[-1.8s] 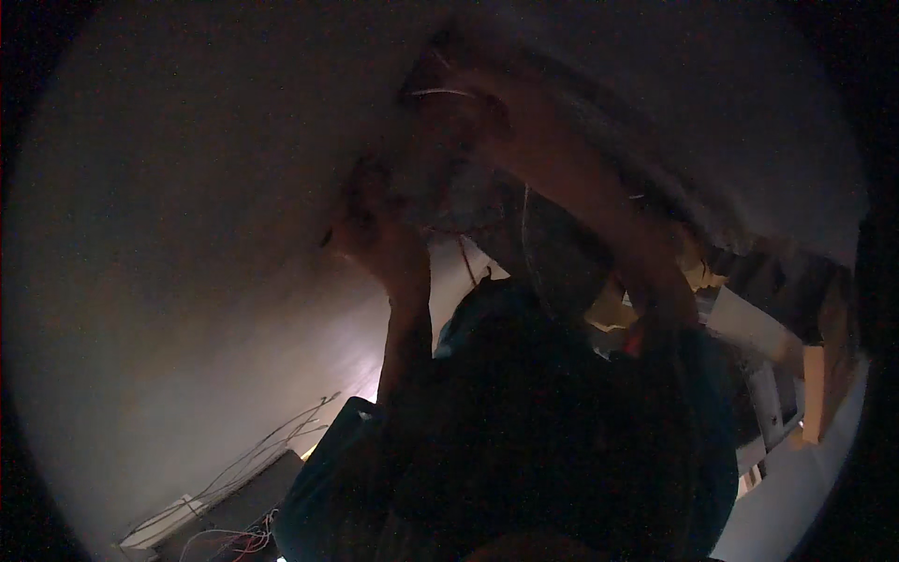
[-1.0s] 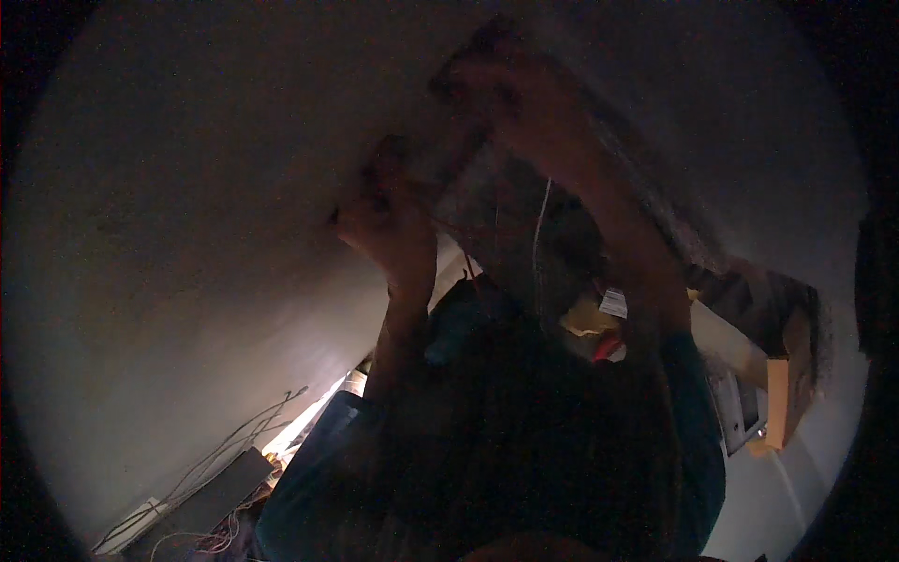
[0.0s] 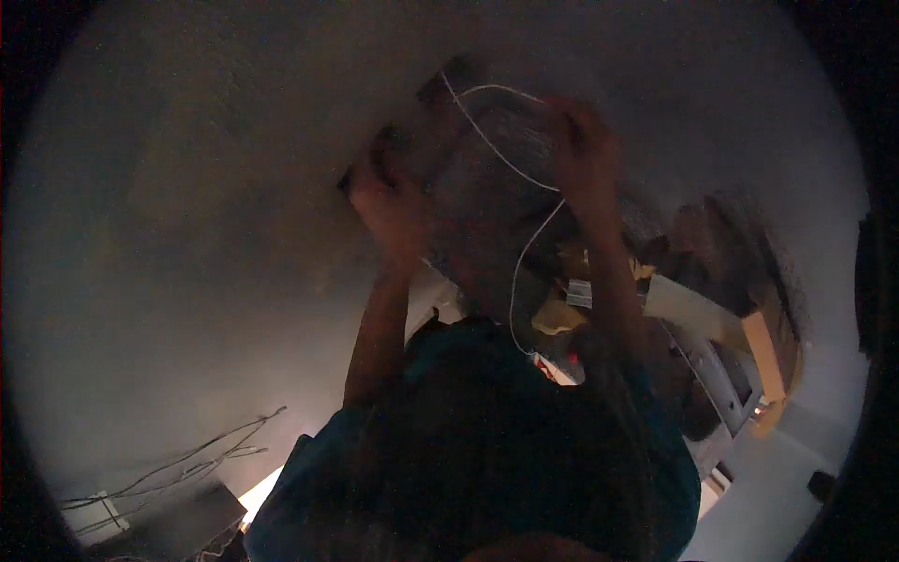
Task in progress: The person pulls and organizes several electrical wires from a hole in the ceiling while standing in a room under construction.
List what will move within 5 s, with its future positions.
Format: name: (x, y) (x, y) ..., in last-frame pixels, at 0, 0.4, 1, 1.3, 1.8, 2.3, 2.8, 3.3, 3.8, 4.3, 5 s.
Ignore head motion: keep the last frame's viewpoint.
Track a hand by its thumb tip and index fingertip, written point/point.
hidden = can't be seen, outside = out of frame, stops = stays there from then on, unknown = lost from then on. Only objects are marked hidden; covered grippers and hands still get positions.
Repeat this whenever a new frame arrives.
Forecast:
white electrical wire: (548, 219) (510, 199) (495, 276) (505, 273) (520, 232) (504, 157) (494, 81) (484, 79) (485, 82) (485, 89) (470, 94)
left hand: (399, 157)/(383, 135) (458, 222)/(445, 191) (453, 299)/(456, 274) (450, 294)/(454, 268) (491, 240)/(494, 228) (466, 178)/(462, 171) (412, 174)/(399, 161) (408, 162)/(384, 145) (423, 148)/(388, 126) (427, 147)/(388, 131) (420, 151)/(386, 134)
right hand: (554, 116)/(550, 102) (559, 210)/(551, 194) (540, 298)/(524, 278) (545, 299)/(535, 279) (543, 250)/(540, 232) (532, 181)/(533, 165) (517, 103)/(517, 92) (499, 96)/(500, 87) (499, 102)/(500, 95) (499, 109)/(498, 99) (483, 114)/(484, 100)

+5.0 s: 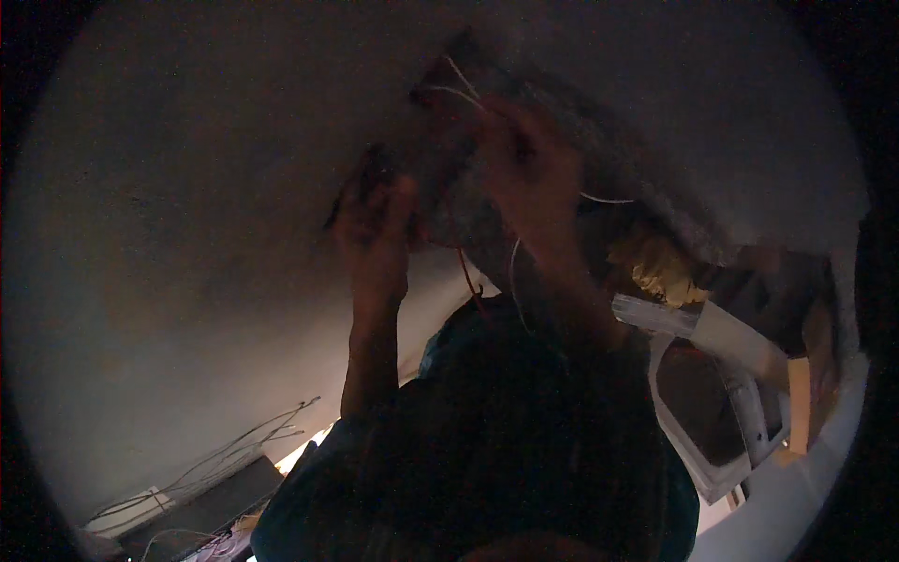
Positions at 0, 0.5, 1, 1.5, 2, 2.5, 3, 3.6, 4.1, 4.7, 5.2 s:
white electrical wire: (471, 100) (532, 207) (538, 192) (539, 189) (542, 202) (538, 208) (548, 202) (540, 212) (534, 201) (535, 195) (523, 203)
left hand: (410, 184)/(378, 156) (418, 185)/(390, 157) (430, 178)/(398, 151) (434, 179)/(390, 147) (441, 192)/(378, 157) (429, 191)/(378, 156) (412, 188)/(378, 161) (405, 188)/(386, 171) (405, 184)/(385, 160) stops
right hand: (489, 126)/(490, 106) (488, 122)/(481, 105) (502, 106)/(495, 90) (475, 100)/(455, 87) (453, 95)/(439, 86) (447, 101)/(432, 93) (448, 102)/(433, 97) (446, 114)/(425, 100) (443, 95)/(430, 86) (447, 104)/(428, 96) (438, 101)/(430, 93)

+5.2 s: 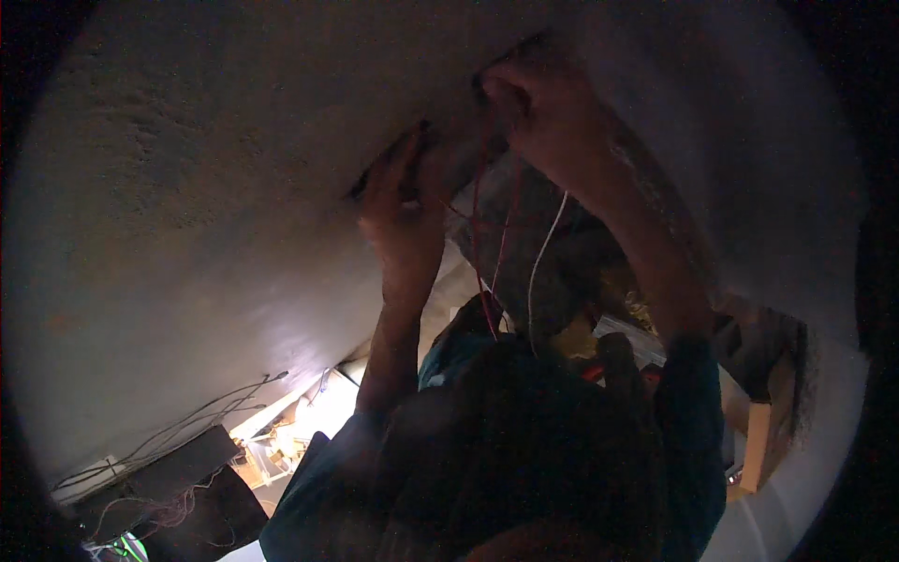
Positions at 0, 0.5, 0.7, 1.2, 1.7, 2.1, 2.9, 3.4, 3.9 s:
white electrical wire: (559, 214) (555, 203) (553, 204) (537, 201) (561, 209) (546, 194) (542, 221) (544, 224) (541, 238)
left hand: (438, 158)/(422, 136) (433, 157)/(422, 136) (435, 155)/(424, 137) (441, 152)/(425, 134) (436, 154)/(418, 134) (430, 156)/(415, 130) (413, 145)/(418, 140) (410, 145)/(417, 149) (417, 144)/(420, 150)
right hand: (497, 85)/(490, 74) (511, 92)/(500, 78) (513, 85)/(504, 72) (508, 98)/(506, 83) (538, 115)/(524, 85) (527, 81)/(497, 60) (490, 102)/(482, 72) (485, 106)/(481, 77) (482, 104)/(480, 75)

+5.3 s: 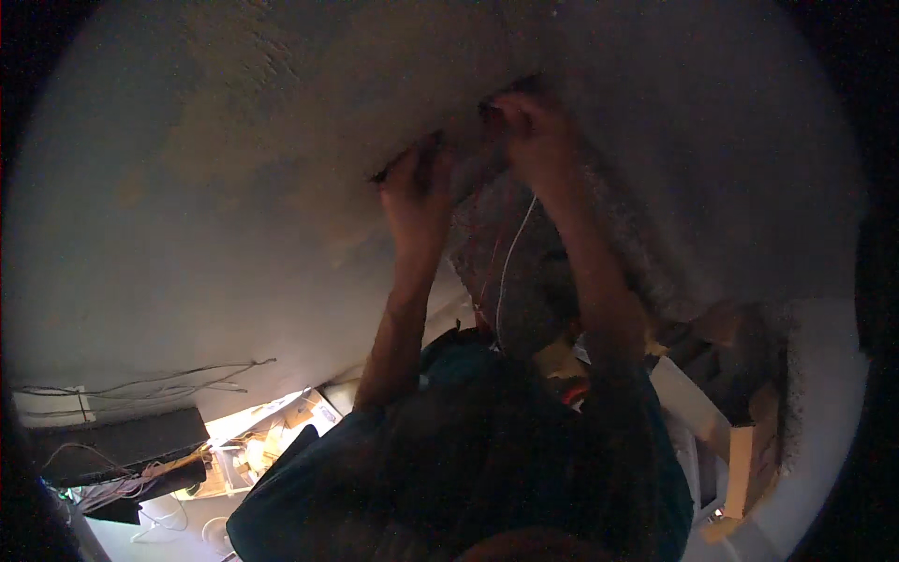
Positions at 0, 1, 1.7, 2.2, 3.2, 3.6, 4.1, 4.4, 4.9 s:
left hand: (448, 159)/(435, 140) (439, 152)/(435, 144) (438, 152)/(431, 141) (441, 163)/(440, 145) (443, 163)/(440, 146) (440, 163)/(439, 145) (442, 170)/(443, 145) (433, 166)/(436, 147) (428, 165)/(433, 152)
right hand: (502, 114)/(499, 100) (487, 120)/(491, 106) (491, 120)/(486, 109) (498, 116)/(498, 107) (521, 118)/(515, 108) (508, 114)/(505, 103) (503, 125)/(501, 113) (497, 125)/(494, 117) (507, 116)/(503, 108)

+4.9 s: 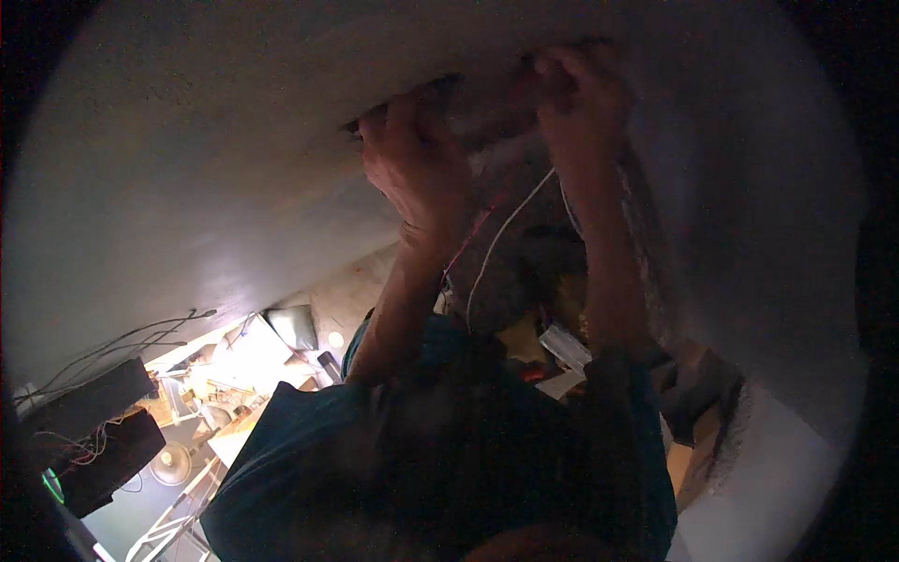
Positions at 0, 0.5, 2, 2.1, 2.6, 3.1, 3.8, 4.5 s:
white electrical wire: (531, 195) (513, 201) (532, 81) (545, 110) (562, 99) (561, 141) (575, 163) (591, 153)
left hand: (430, 103)/(440, 87) (422, 97)/(426, 90) (433, 109)/(414, 94) (437, 114)/(430, 104) (471, 105)/(439, 93) (446, 138)/(440, 135) (436, 149)/(444, 155) (455, 154)/(462, 145)
right hand: (548, 66)/(546, 54) (520, 78)/(518, 62) (529, 111)/(534, 85) (546, 139)/(549, 114) (576, 111)/(576, 85) (543, 133)/(556, 105) (567, 172)/(570, 151) (583, 158)/(596, 129)

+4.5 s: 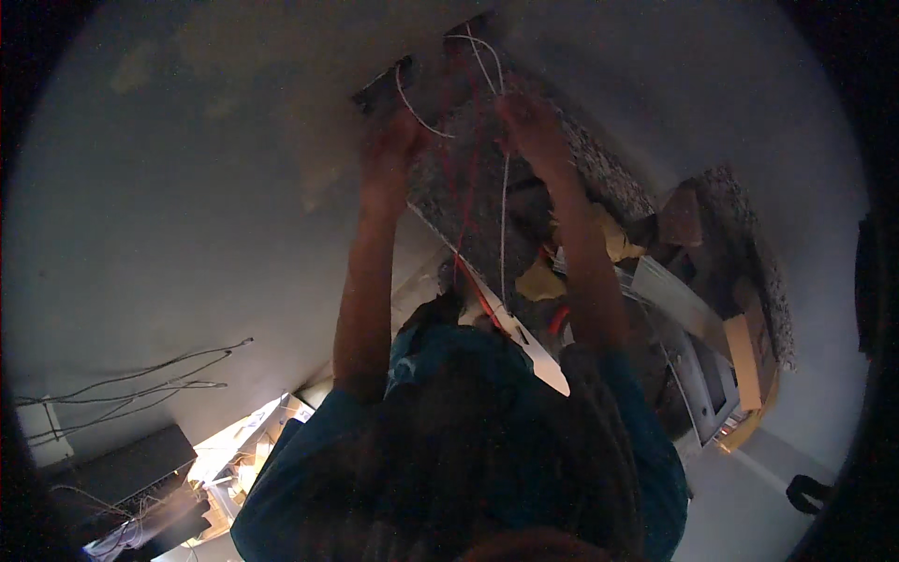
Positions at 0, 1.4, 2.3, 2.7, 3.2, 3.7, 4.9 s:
white electrical wire: (503, 96) (495, 154) (494, 158) (494, 156) (489, 132) (483, 150) (399, 179)
red electrical wire: (447, 169) (443, 170) (414, 201) (408, 221) (422, 218) (411, 219) (404, 203)
left hand: (415, 126)/(418, 124) (447, 168)/(441, 159) (415, 194)/(417, 186) (404, 203)/(408, 206) (416, 222)/(424, 225) (424, 233)/(423, 228) (426, 229)/(430, 218)
right hand: (502, 105)/(504, 86) (481, 106)/(483, 89) (489, 171)/(487, 147) (495, 168)/(495, 147) (489, 142)/(489, 121) (475, 140)/(479, 123) (417, 216)/(418, 205)

